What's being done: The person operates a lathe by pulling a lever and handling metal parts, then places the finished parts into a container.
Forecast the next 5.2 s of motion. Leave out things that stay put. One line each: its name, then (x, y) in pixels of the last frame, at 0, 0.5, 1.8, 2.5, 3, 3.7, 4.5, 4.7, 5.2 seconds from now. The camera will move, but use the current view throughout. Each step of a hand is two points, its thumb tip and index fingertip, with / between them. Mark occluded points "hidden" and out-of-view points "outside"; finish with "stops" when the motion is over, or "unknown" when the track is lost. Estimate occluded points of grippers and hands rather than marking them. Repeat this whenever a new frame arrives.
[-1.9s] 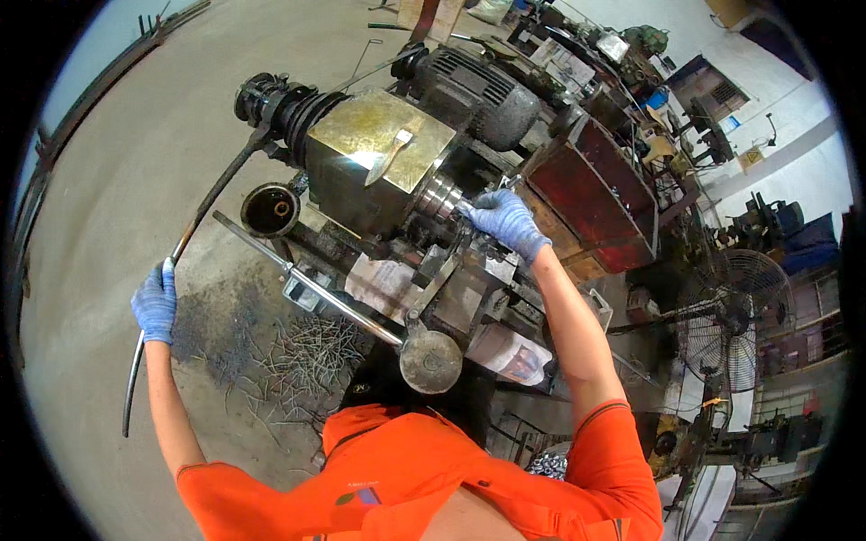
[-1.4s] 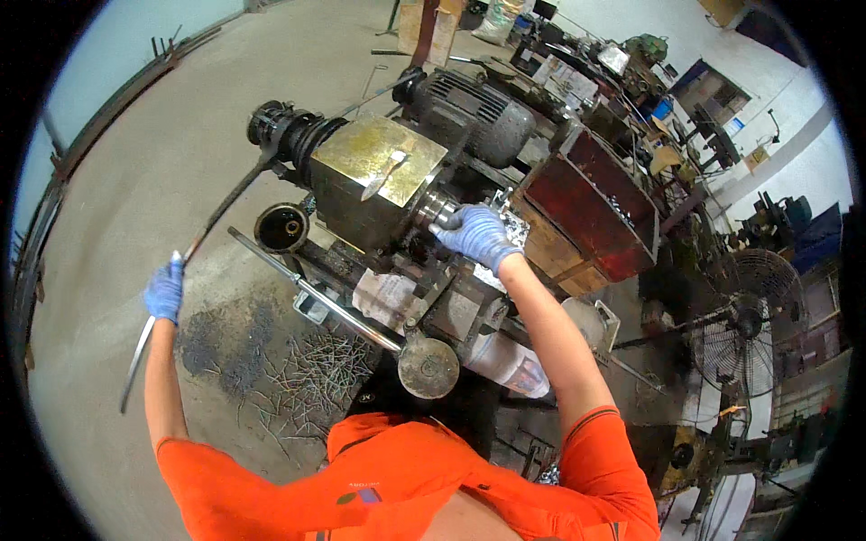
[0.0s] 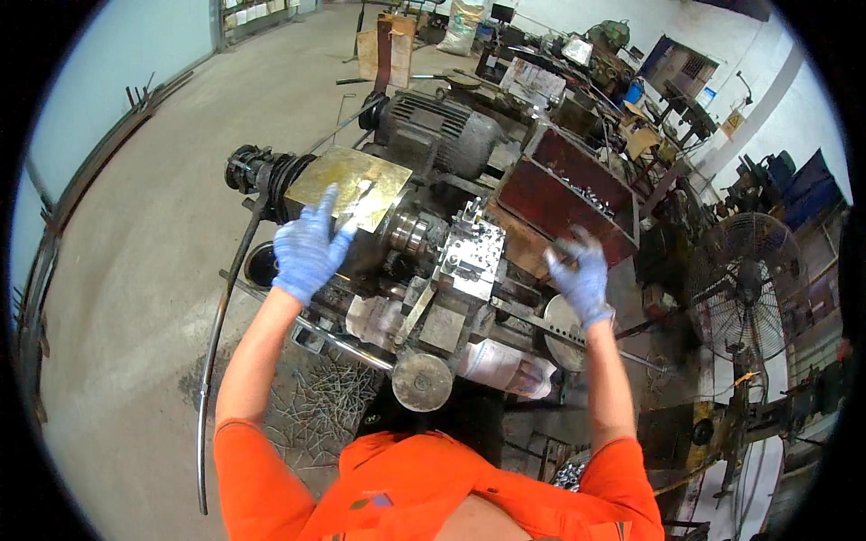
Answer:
small steel part: hidden hidden hidden hidden hidden (565, 334) (432, 242) (430, 243) (415, 222)
left hand: (348, 226)/(330, 190) (340, 226)/(337, 206) (346, 235)/(346, 214) (355, 314)/(347, 313) (351, 310)/(345, 310) (335, 306)/(331, 298) (221, 352)/(208, 346) stops
right hand: (550, 256)/(561, 244) (544, 351)/(548, 348) (565, 394)/(570, 393) (605, 474)/(603, 483) (576, 467)/(582, 472) (568, 355)/(565, 349) (415, 266)/(437, 257) (411, 265)/(433, 252) (407, 224)/(430, 235)

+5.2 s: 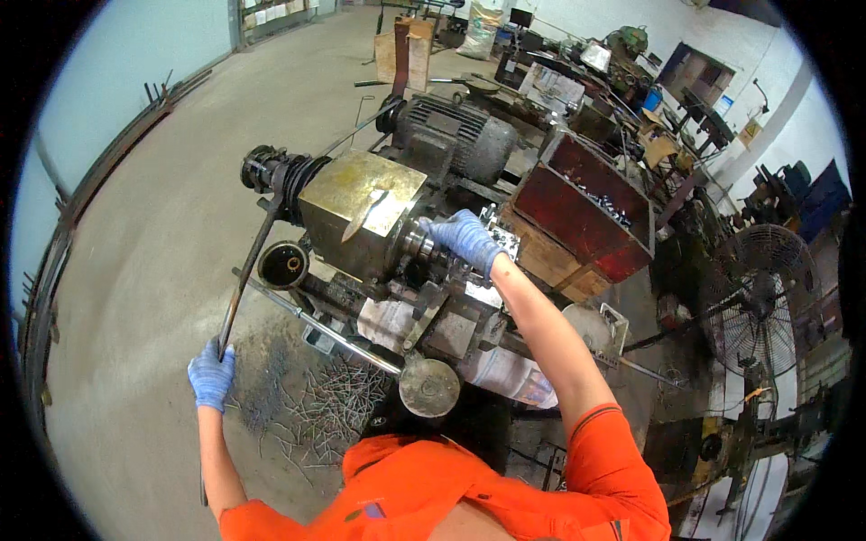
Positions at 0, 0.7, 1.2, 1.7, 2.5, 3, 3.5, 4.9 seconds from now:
long bent metal clamping lever: (227, 325) (195, 303) (195, 282) (206, 304) stops
steel feed lever with disc hub: (652, 373) (652, 373) (652, 373) (652, 373) (641, 403) (613, 443) (611, 443) (606, 441)
shiny sliding tool block: (497, 252) (497, 252) (497, 252) (497, 252) (472, 259) stops
small steel part: (426, 227) (431, 232) (447, 238) (437, 247) (437, 247) (437, 247) hidden hidden
left hand: (229, 351)/(216, 342) (181, 342)/(177, 333) (200, 301)/(196, 293) (302, 331)/(295, 329) (250, 281)/(252, 291) (266, 280)/(268, 285) stops
right hand: (417, 229)/(441, 240) (421, 231)/(433, 235) (441, 232)/(452, 234) (598, 317)/(600, 321) (626, 399)/(639, 397) (618, 495)/(626, 499) (615, 498)/(622, 503) (606, 502)/(617, 506)

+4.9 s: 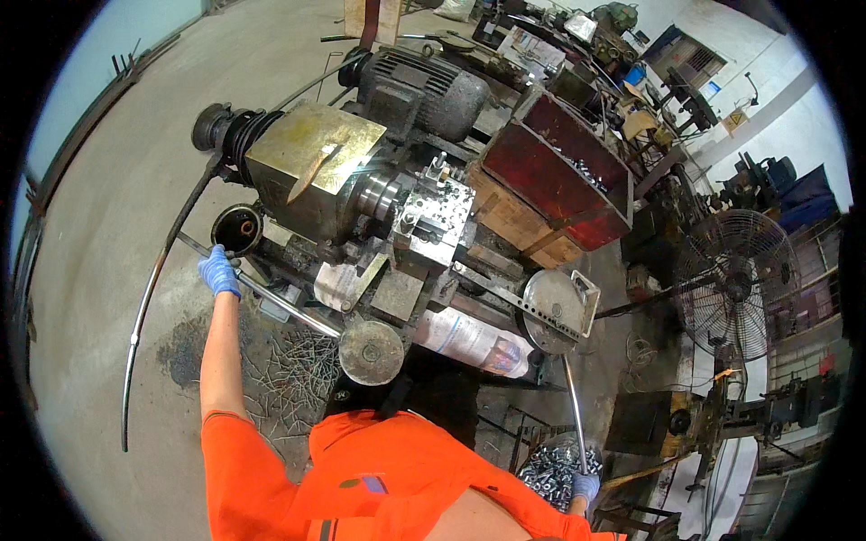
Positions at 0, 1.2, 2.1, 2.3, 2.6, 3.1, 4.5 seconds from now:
right hand: (575, 476)/(586, 480) (572, 478)/(585, 483) (570, 480)/(582, 486) (569, 480)/(581, 486) (568, 481)/(578, 488) (568, 484)/(579, 489) (580, 409)/(588, 410)

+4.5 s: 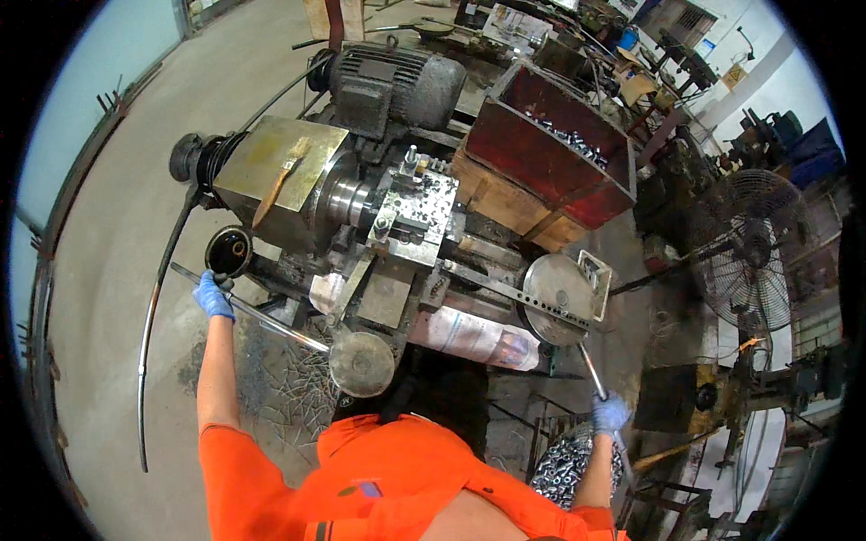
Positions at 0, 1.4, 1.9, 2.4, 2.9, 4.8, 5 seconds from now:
long bent metal clamping lever: (153, 306) (153, 306) (158, 297) (189, 303) (186, 273) (176, 304) (172, 323)
steel feed lever with disc hub: (605, 403) (633, 335) stops
small steel part: hidden (363, 205) (363, 205) (365, 204) (455, 185) hidden hidden
left hand: (209, 269)/(215, 271) (281, 319)/(274, 319) (169, 282)/(167, 278) (194, 318)/(187, 330) (190, 297)/(187, 300) (183, 300)/(173, 296) (243, 286)/(243, 272)
right hand: (597, 395)/(606, 396) (562, 353)/(570, 351) (370, 223)/(390, 215) (344, 222)/(374, 210) (430, 186)/(457, 196) (594, 429)/(601, 430) (570, 404)/(573, 405)

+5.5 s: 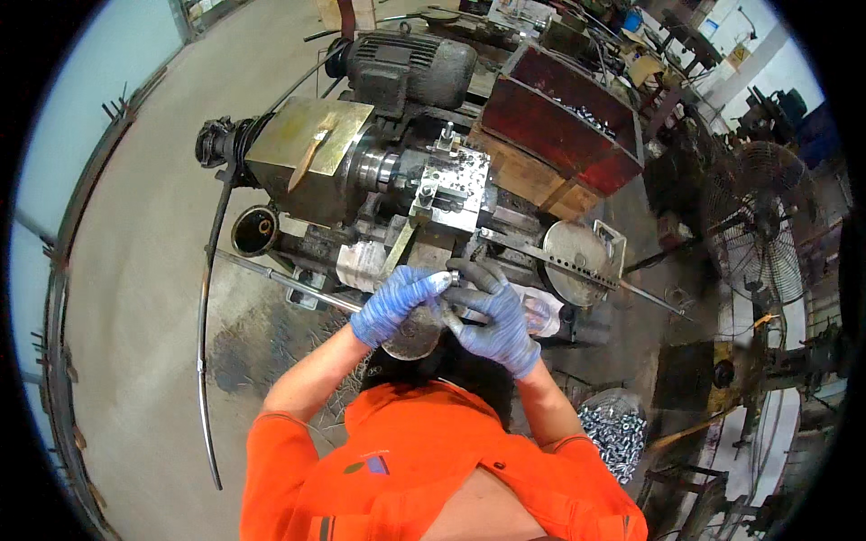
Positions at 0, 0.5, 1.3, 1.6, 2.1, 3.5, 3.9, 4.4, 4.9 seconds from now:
long bent metal clamping lever: (203, 304) (203, 304) (203, 304) (205, 290) (207, 300) (170, 270) (182, 291) stops
small steel part: (452, 277) (440, 271) (406, 221) (408, 176) (404, 178) (412, 175) (405, 179) stops
left hand: (446, 276)/(457, 292) (432, 274)/(424, 291) (330, 256)/(331, 247) (212, 302)/(201, 296) (220, 309)/(205, 301) (154, 320)/(147, 311) (271, 301)/(268, 303) (281, 292)/(277, 286) (266, 201)/(245, 180)
right hand: (447, 315)/(448, 296) (426, 317)/(427, 290) (396, 242)/(410, 223) (392, 200)/(420, 190) (386, 201)/(412, 191) (386, 201)/(418, 194) (504, 195)/(514, 193) (622, 279)/(630, 280) (632, 303)/(644, 300)

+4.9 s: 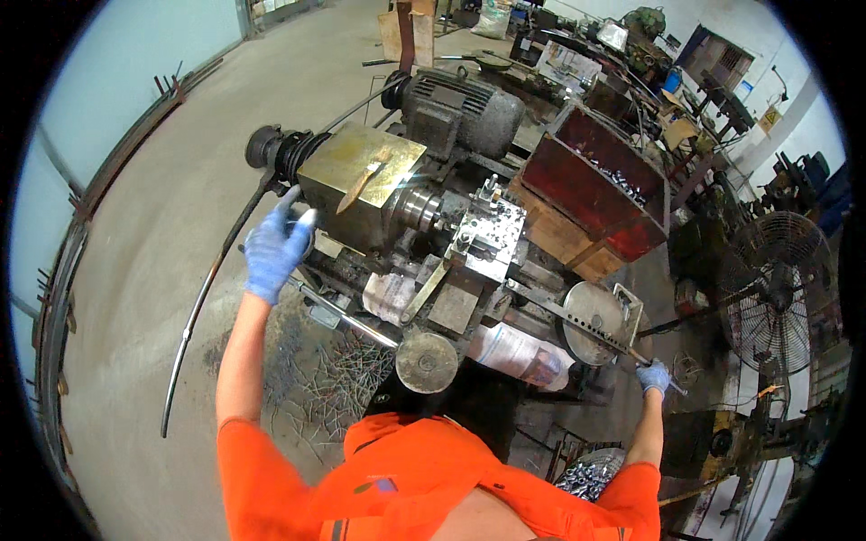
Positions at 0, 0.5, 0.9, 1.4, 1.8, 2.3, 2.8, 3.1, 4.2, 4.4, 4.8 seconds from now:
wooden-handled brush: (363, 181) (399, 204) (436, 234) (371, 198) stops
steel feed lever with disc hub: (655, 372) (639, 413) (642, 417) (639, 421) (629, 429) (621, 433) stops
left hand: (314, 218)/(296, 192) (395, 229)/(393, 207) (433, 251)/(429, 244) (376, 213)/(372, 197) (294, 252)/(291, 241) (283, 262)/(289, 285) (280, 264)/(290, 277) stops
right hand: (639, 367)/(651, 365) (629, 396)/(636, 402) (629, 395)/(637, 403) (627, 398)/(633, 405) (629, 470)/(634, 473) (623, 495)/(627, 503) (622, 494)/(625, 506) (620, 497)/(625, 506) (615, 503)/(623, 507) stops

